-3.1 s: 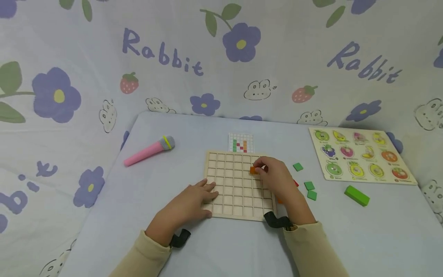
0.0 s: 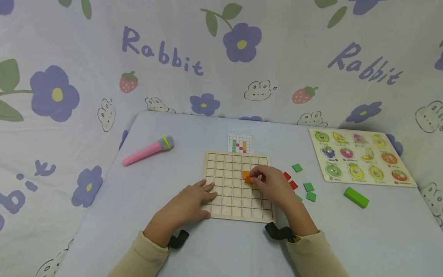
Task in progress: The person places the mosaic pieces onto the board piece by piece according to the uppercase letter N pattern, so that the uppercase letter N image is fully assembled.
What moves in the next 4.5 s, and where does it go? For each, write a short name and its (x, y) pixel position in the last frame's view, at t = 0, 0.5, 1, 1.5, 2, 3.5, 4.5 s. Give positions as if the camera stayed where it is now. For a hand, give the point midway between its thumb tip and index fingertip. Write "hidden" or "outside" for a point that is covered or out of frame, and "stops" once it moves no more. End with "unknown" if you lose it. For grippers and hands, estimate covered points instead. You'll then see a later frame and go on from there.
orange square tile: (281, 201) (281, 201) (281, 201) (281, 201) (281, 201) (246, 193) (246, 192)
right hand: (251, 175) (248, 178) (251, 176) (279, 194) (278, 196) (249, 186) (285, 171)

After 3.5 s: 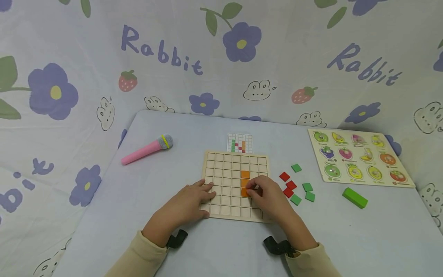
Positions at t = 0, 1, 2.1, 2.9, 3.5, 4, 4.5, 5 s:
red square tile: (284, 176) (283, 176) (246, 196) (245, 202) stops
red square tile: (291, 185) (291, 185) (291, 185) (291, 185) (291, 185) (290, 185) (267, 180) (236, 187)
right hand: (248, 186) (284, 171) (250, 189) (247, 195) (289, 181) (288, 182) (269, 176) (238, 181)

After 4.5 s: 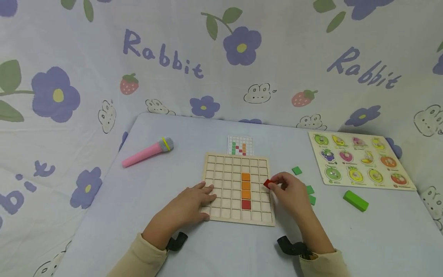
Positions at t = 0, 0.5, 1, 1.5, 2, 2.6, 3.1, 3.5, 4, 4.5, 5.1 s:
red square tile: (268, 183) (236, 189) (235, 194) stops
red square tile: (288, 196) (288, 196) (288, 196) (288, 196) (288, 196) (288, 196) (266, 188) (233, 183) (227, 184) stops
right hand: (269, 179) (239, 184) (238, 188) (241, 182) (281, 182) (284, 192) (267, 183) (238, 177) (231, 177) (231, 178) (294, 163)

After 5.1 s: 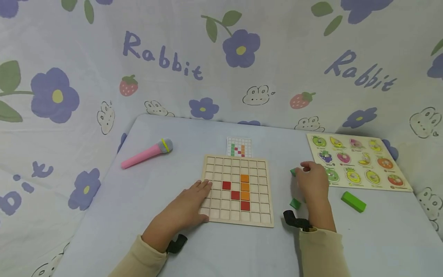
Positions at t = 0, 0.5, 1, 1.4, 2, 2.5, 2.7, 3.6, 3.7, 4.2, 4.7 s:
green square tile: (294, 172) (294, 171) (275, 167) (225, 171) (217, 177) stops
green square tile: (307, 191) (307, 191) (307, 191) (307, 191) (307, 191) (307, 191) (307, 191) (307, 190) (309, 189) (268, 180) (217, 181)
right hand: (293, 164) (292, 168) (274, 164) (230, 165) (221, 172) (233, 163) (259, 162) (304, 185) (305, 186) (269, 174) (222, 175)

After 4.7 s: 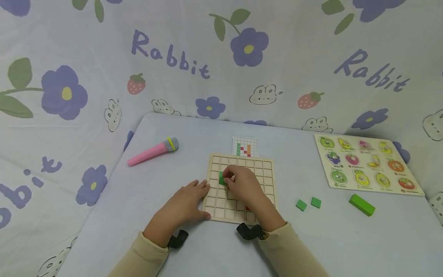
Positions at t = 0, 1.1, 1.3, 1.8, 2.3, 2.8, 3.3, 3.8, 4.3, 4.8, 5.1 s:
green square tile: (316, 202) (316, 202) (316, 202) (315, 202) (315, 200) (260, 187) (221, 189) (221, 193) stops
right hand: (227, 175) (234, 174) (256, 174) (309, 195) (310, 195) (262, 182) (226, 183) (225, 186) (227, 185) (282, 180) (299, 195)

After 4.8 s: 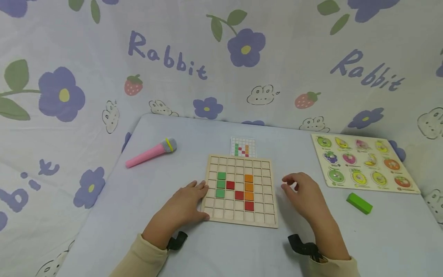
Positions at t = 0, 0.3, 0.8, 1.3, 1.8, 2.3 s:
green square tile: (299, 204) (299, 203) (299, 203) (258, 197) (218, 200) hidden
right hand: (280, 179) (297, 194) (296, 198) (260, 190) (224, 194) unknown

